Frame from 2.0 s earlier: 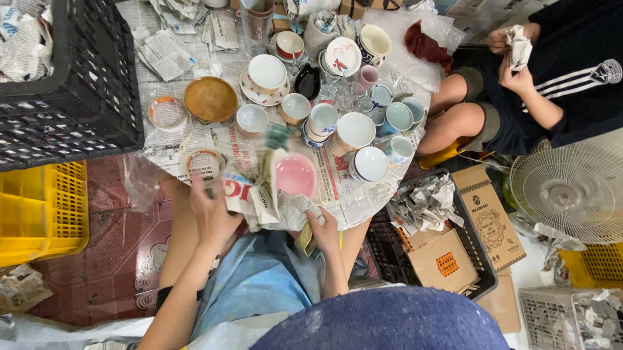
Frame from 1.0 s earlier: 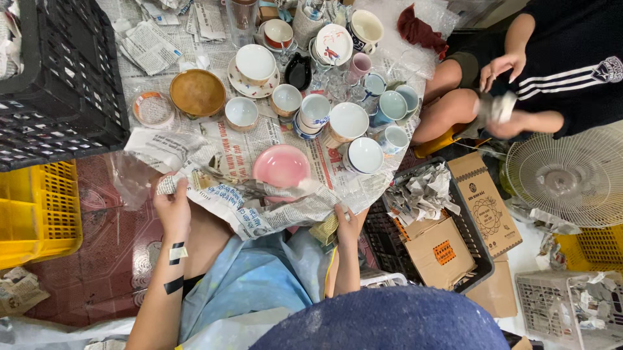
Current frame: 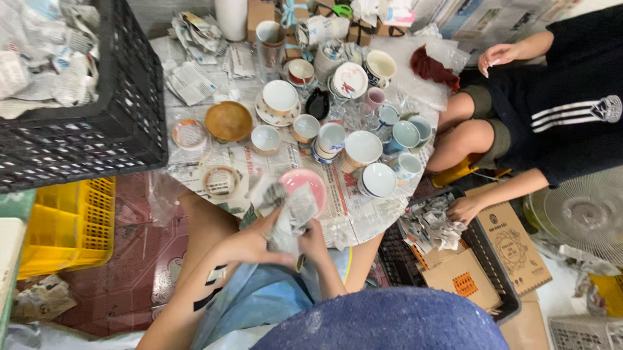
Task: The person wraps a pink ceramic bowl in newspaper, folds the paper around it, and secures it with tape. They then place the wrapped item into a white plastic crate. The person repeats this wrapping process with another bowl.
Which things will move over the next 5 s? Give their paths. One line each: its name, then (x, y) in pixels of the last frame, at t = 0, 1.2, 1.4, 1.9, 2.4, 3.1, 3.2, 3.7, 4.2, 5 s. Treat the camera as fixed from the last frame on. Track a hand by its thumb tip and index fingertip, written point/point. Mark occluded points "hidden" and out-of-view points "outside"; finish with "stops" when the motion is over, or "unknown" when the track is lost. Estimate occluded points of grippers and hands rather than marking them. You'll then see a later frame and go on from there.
pink ceramic bowl: (305, 184) (305, 184) (305, 184) (305, 184) (305, 184) (326, 193) (328, 194) (339, 199) (352, 193) (323, 191)
crumpled newspaper sheet with blue headline: (288, 216) (76, 61) (18, 54) hidden hidden hidden hidden hidden hidden hidden
newspaper sheet with blue stripe: hidden outside outside outside (113, 89) (267, 182) (264, 181) (280, 187) (293, 193) (294, 188)
newspaper piece with yellow panel and red title: hidden hidden hidden hidden (258, 170) (321, 239) (320, 230) (339, 250) (351, 259) (331, 241)
left hand: (286, 251)/(282, 203) (60, 41)/(35, 81) outside outside (179, 127)/(166, 109) (238, 197)/(228, 186) (240, 199)/(230, 188) (244, 202)/(238, 194) (268, 212)/(261, 206) (287, 207)/(290, 184)
right hand: (285, 233)/(287, 216) (138, 97)/(128, 58) (82, 81)/(68, 69) (46, 82)/(51, 73) (254, 122)/(289, 84) (323, 213)/(327, 200) (325, 211)/(331, 200) (344, 213)/(353, 206) (368, 219)/(370, 205) (337, 209)/(346, 197)

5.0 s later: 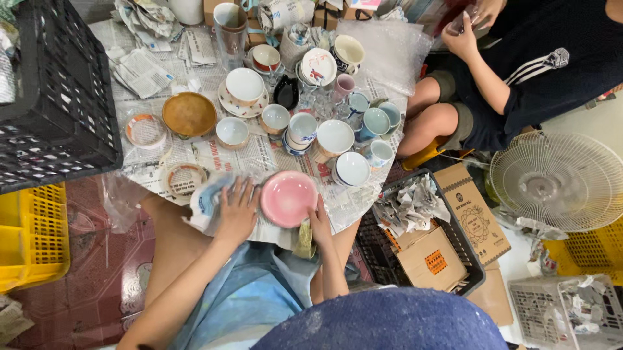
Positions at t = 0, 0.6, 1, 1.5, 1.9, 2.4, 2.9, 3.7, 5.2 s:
pink ceramic bowl: (289, 198) (296, 195) (296, 195) (296, 195) (296, 195) (289, 199) (287, 200) (291, 200) (314, 199)
newspaper sheet with blue stripe: (248, 212) (206, 189) stops
newspaper piece with yellow panel and red title: (306, 239) (316, 225) (275, 219) (257, 208) (268, 193) (245, 196) (238, 204) (211, 224) (245, 223)
left hand: (256, 210)/(257, 185) (255, 201)/(249, 183) (258, 210)/(259, 199) (243, 206)/(239, 196) (229, 206)/(220, 200) (218, 211)/(213, 197) (228, 207)/(222, 200) (243, 212)/(238, 210) (270, 193)/(245, 169)
right hand: (309, 205)/(318, 192) (333, 203)/(338, 197) (292, 212)/(296, 188) (270, 218)/(271, 213) (292, 212)/(306, 196) (297, 211)/(301, 202) (290, 214)/(297, 199) (314, 207)/(318, 202) (329, 210)/(320, 202)

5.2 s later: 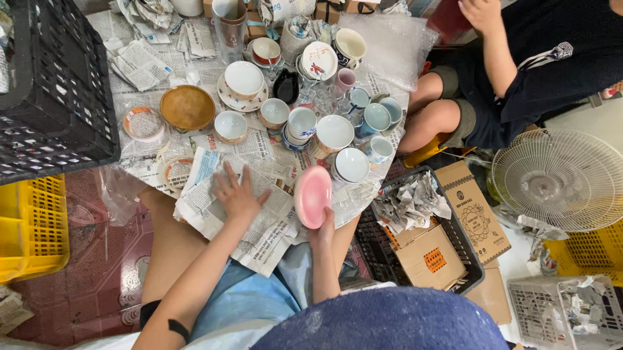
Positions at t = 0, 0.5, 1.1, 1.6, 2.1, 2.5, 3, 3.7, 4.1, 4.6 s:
pink ceramic bowl: (313, 196) (318, 202) (322, 204) (313, 203) (290, 195) (283, 198) (270, 203) stops
newspaper piece with yellow panel and red title: (243, 219) (243, 209) (244, 200) (225, 205) stops
left hand: (269, 190)/(245, 165) (276, 210)/(275, 183) (277, 226)/(282, 199) (283, 197)/(273, 168) (258, 185)/(262, 168) (254, 180)/(262, 166) (335, 221)/(340, 218) (354, 294)/(355, 291) (350, 297)/(352, 292) (361, 298)/(364, 289)
right hand: (328, 208)/(319, 200) (334, 210)/(324, 202) (332, 212)/(326, 204) (330, 210)/(323, 202) (313, 191)/(315, 186) (306, 192)/(311, 185) (366, 274)/(364, 271) (350, 306)/(352, 306) (339, 309)/(347, 305) (388, 309)/(383, 306)

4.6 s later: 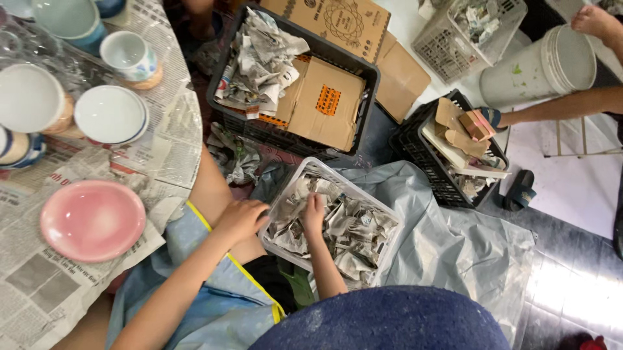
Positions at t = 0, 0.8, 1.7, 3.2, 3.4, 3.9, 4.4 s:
pink ceramic bowl: (92, 221) hidden (101, 205) (103, 204) (83, 213) (86, 232) (72, 245)
newspaper piece with blue 'Gắn' lettering: (310, 191) outside hidden hidden hidden hidden hidden
left hand: (267, 218)/(267, 206) (6, 306)/outside (44, 307)/(6, 291) (132, 228)/(83, 207) (80, 242)/(33, 223) (41, 281)/outside outside
right hand: (309, 194)/(304, 195) (75, 192)/(76, 195) (80, 232)/(61, 219) (128, 187)/(134, 174) (120, 187)/(124, 180) (101, 202)/(103, 192) (90, 215)/(96, 200)

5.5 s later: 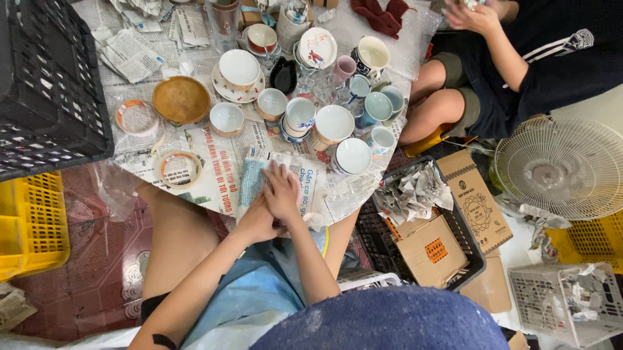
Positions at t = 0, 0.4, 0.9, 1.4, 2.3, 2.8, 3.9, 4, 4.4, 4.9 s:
newspaper sheet with blue stripe: (252, 183) (260, 188) (260, 175) (262, 172) (261, 172) (263, 173) (247, 188) (244, 187) (192, 199) (192, 199)
newspaper piece with blue 'Gắn' lettering: (304, 190) (304, 190) (312, 182) (312, 174) (298, 188) (301, 183) (318, 213) (321, 218) (255, 194) (255, 194)
left hand: (284, 229)/(288, 200) (243, 207)/(254, 197) (275, 203)/(278, 183) (284, 203)/(289, 180) (285, 206)/(293, 179) (287, 207)/(292, 181) (300, 203)/(302, 185) (308, 199)/(310, 188) (359, 286)/(364, 280) (346, 300)/(348, 300)
right hand: (266, 187)/(265, 170) (273, 189)/(272, 169) (297, 191)/(330, 185) (308, 184)/(308, 183) (315, 195)/(323, 189) (303, 195)/(308, 187) (366, 302)/(369, 301) (349, 309)/(353, 304) (341, 299)/(351, 293) (342, 321)/(343, 326)

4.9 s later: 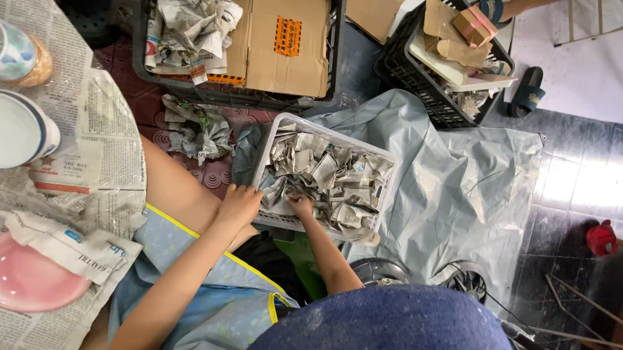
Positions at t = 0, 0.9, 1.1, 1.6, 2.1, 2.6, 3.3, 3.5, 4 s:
newspaper piece with teal panel: (280, 192) (173, 188) (136, 232) (153, 198) (121, 189) (81, 210) (79, 246) (88, 241) (82, 230)
left hand: (254, 200)/(257, 196) (168, 203)/(173, 192) (94, 249)/(93, 231) (126, 247)/(123, 240) (29, 276)/outside (16, 283)/outside (24, 295)/outside (32, 280)/(7, 259) (17, 290)/(4, 299)
right hand: (284, 196)/(290, 196) (172, 200)/(173, 151) (163, 200)/(146, 166) (180, 176)/(182, 150) (133, 173)/(122, 157) (98, 203)/(98, 176) (150, 231)/(176, 203) (107, 258)/(57, 262) (58, 262)/(25, 229)

